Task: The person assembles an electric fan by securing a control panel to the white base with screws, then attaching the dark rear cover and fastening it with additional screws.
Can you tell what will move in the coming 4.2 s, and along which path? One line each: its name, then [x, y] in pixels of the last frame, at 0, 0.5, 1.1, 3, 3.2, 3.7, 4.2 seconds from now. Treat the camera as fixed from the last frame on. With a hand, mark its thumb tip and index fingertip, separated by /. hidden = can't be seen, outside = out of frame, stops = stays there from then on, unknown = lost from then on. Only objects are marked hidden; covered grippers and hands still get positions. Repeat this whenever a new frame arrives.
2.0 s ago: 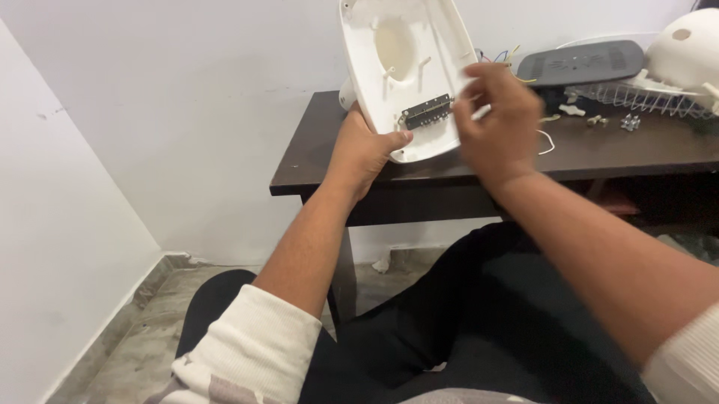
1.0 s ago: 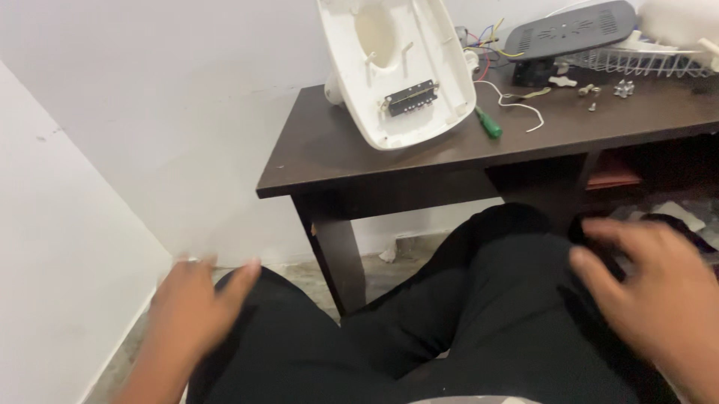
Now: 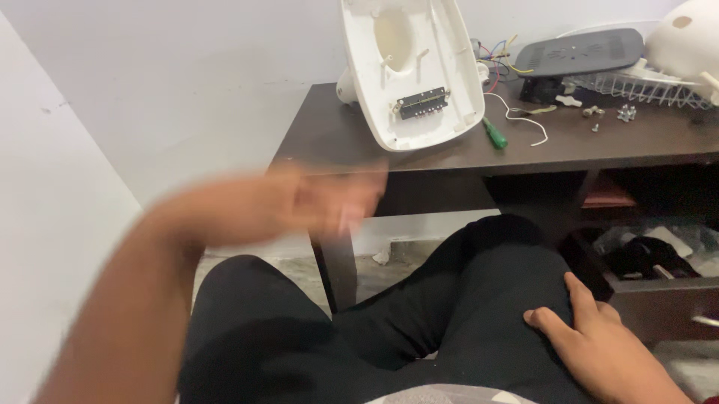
white plastic fan base: [411, 67] [404, 64] [439, 63] hidden [399, 60] [364, 69] [381, 72]
left hand: [354, 221]/[372, 179] outside [285, 297]/[242, 268] unknown
right hand: [530, 316]/[584, 279] [535, 307]/[598, 298] [556, 310]/[594, 289] [480, 85]/[494, 51] [464, 102]/[485, 60] [467, 90]/[475, 87] [494, 79]/[479, 100]

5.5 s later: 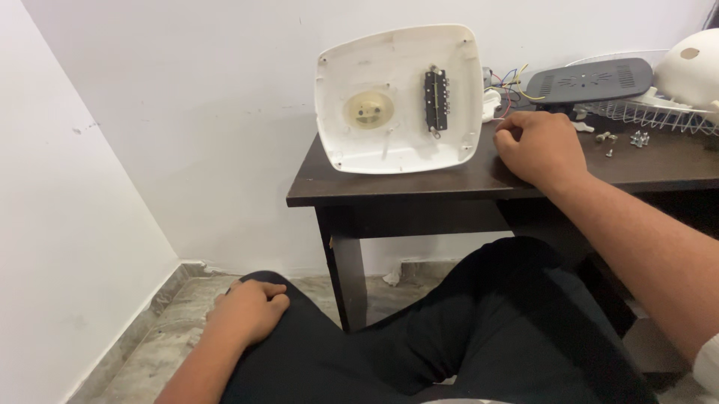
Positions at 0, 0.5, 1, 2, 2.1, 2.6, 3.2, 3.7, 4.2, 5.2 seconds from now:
dark vented cover plate: [590, 82] [590, 82] [590, 82] [560, 65] [583, 28] [567, 2] [411, 91] [416, 98] [412, 106] [403, 100]
left hand: [285, 301]/[283, 287] [292, 229]/[212, 206] [352, 95]/[302, 95] [352, 111]/[344, 120] [351, 109]/[341, 120] [404, 70]/[386, 74] [340, 74]/[339, 62] [352, 92]/[316, 75] [347, 98]/[317, 75] [349, 121]/[315, 111]
right hand: [502, 134]/[502, 131] [499, 127]/[502, 130] [516, 101]/[514, 121] [644, 18]/[642, 24] [656, 4]/[655, 10] [486, 64]/[484, 72] [482, 70]/[498, 53] [473, 98]/[517, 35] [457, 88]/[504, 49] [445, 97]/[488, 65]

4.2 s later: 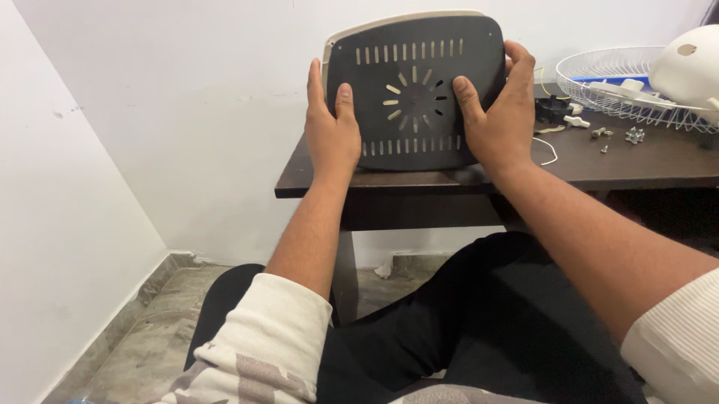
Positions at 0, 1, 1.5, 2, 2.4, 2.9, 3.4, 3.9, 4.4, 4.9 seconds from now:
white plastic fan base: [404, 90] [397, 86] [398, 88] [392, 90] [393, 89] [389, 90] [402, 89] [415, 92] [427, 95] [417, 98]
dark vented cover plate: [415, 95] [403, 89] [399, 80] [391, 87] [392, 87] [389, 88] [401, 87] [414, 91] [426, 92] [417, 94]
left hand: [346, 85]/[316, 60] [347, 110]/[312, 98] [327, 94]/[309, 87] [313, 86]/[296, 76] [320, 89]/[298, 64] [313, 89]/[301, 90] [324, 73]/[338, 118] [337, 80]/[348, 123] [354, 89]/[362, 118] unknown
right hand: [459, 79]/[509, 41] [447, 88]/[492, 57] [443, 103]/[486, 43] [445, 99]/[479, 62] [465, 93]/[486, 79] [468, 77]/[464, 86] [488, 69]/[478, 84] [490, 64]/[484, 90] [505, 59]/[482, 97] [512, 67]/[499, 89]

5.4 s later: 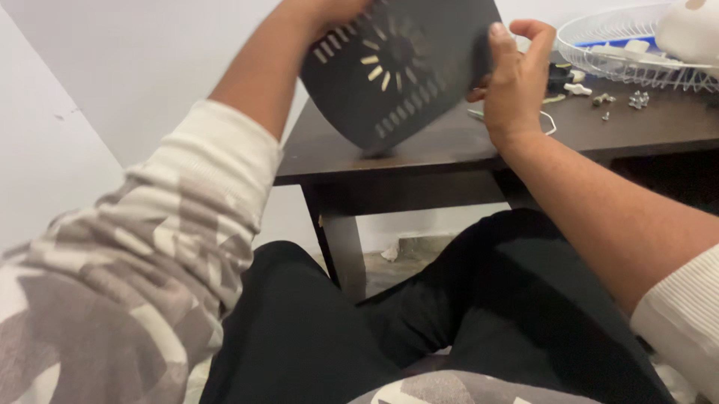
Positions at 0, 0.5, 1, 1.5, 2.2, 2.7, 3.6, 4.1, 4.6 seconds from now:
dark vented cover plate: [398, 54] [378, 58] [380, 61] [382, 61] [383, 51] [380, 56] [391, 55] [395, 52] [388, 48]
left hand: outside/[375, 6] [321, 15]/[337, 48] [338, 71]/[349, 100] [344, 74]/[353, 102] [355, 83]/[355, 99] [354, 86]/[354, 96] [359, 92]/[354, 106] [333, 39]/[292, 35] outside
right hand: [499, 31]/[506, 31] [425, 101]/[441, 79] [450, 85]/[439, 83] [492, 69]/[502, 60] [651, 122]/[673, 115] [634, 123]/[653, 118] [683, 90]/[700, 99] [515, 209]/[524, 215] [471, 253]/[470, 241]

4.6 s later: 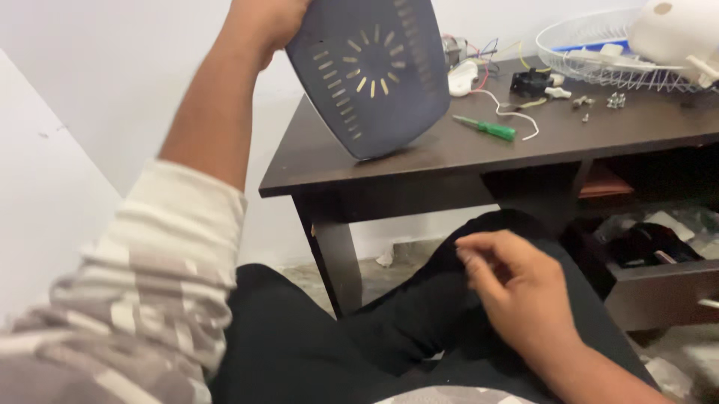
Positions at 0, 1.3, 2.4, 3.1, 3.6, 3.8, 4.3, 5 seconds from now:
white plastic fan base: [362, 70] [392, 88] [393, 95] [395, 90] [394, 87] [395, 88] [396, 85] [388, 89]
dark vented cover plate: [372, 62] [409, 82] [411, 87] [413, 83] [413, 80] [415, 80] [414, 80] [404, 85]
left hand: outside/[306, 0] [356, 126]/[367, 138] [364, 133]/[373, 134] [366, 133]/[373, 133] [366, 133]/[372, 133] [366, 134]/[373, 135] [392, 95]/[363, 108] [372, 89]/[377, 93]
right hand: [463, 258]/[462, 246] [380, 162]/[385, 159] [384, 160]/[388, 152] [378, 156]/[393, 158] [379, 155]/[388, 154] [379, 154]/[390, 156] [388, 153]/[393, 141] [493, 144]/[516, 139]

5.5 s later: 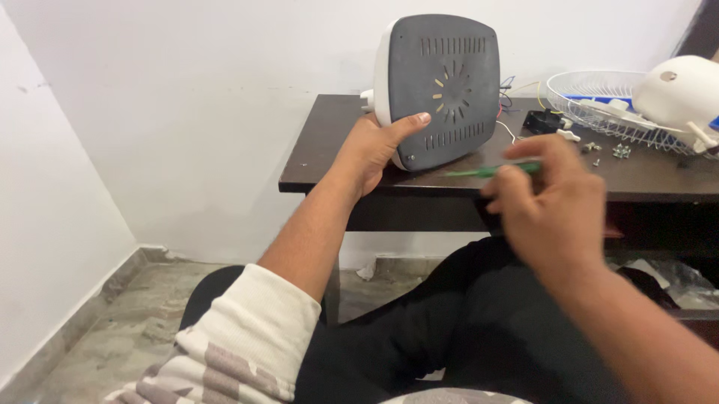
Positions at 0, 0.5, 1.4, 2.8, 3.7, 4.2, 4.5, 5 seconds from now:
green screwdriver: [497, 171] [465, 164] [464, 160] [453, 167] [461, 164] [454, 166] [460, 166] [460, 163]
left hand: [424, 117]/[418, 115] [423, 126]/[418, 119] stops
right hand: [511, 166]/[507, 157] [466, 172]/[468, 156] [468, 170]/[469, 153] [462, 158]/[472, 164] [458, 163]/[473, 167] [461, 159]/[473, 171] [454, 172]/[469, 159] [450, 164]/[465, 153]

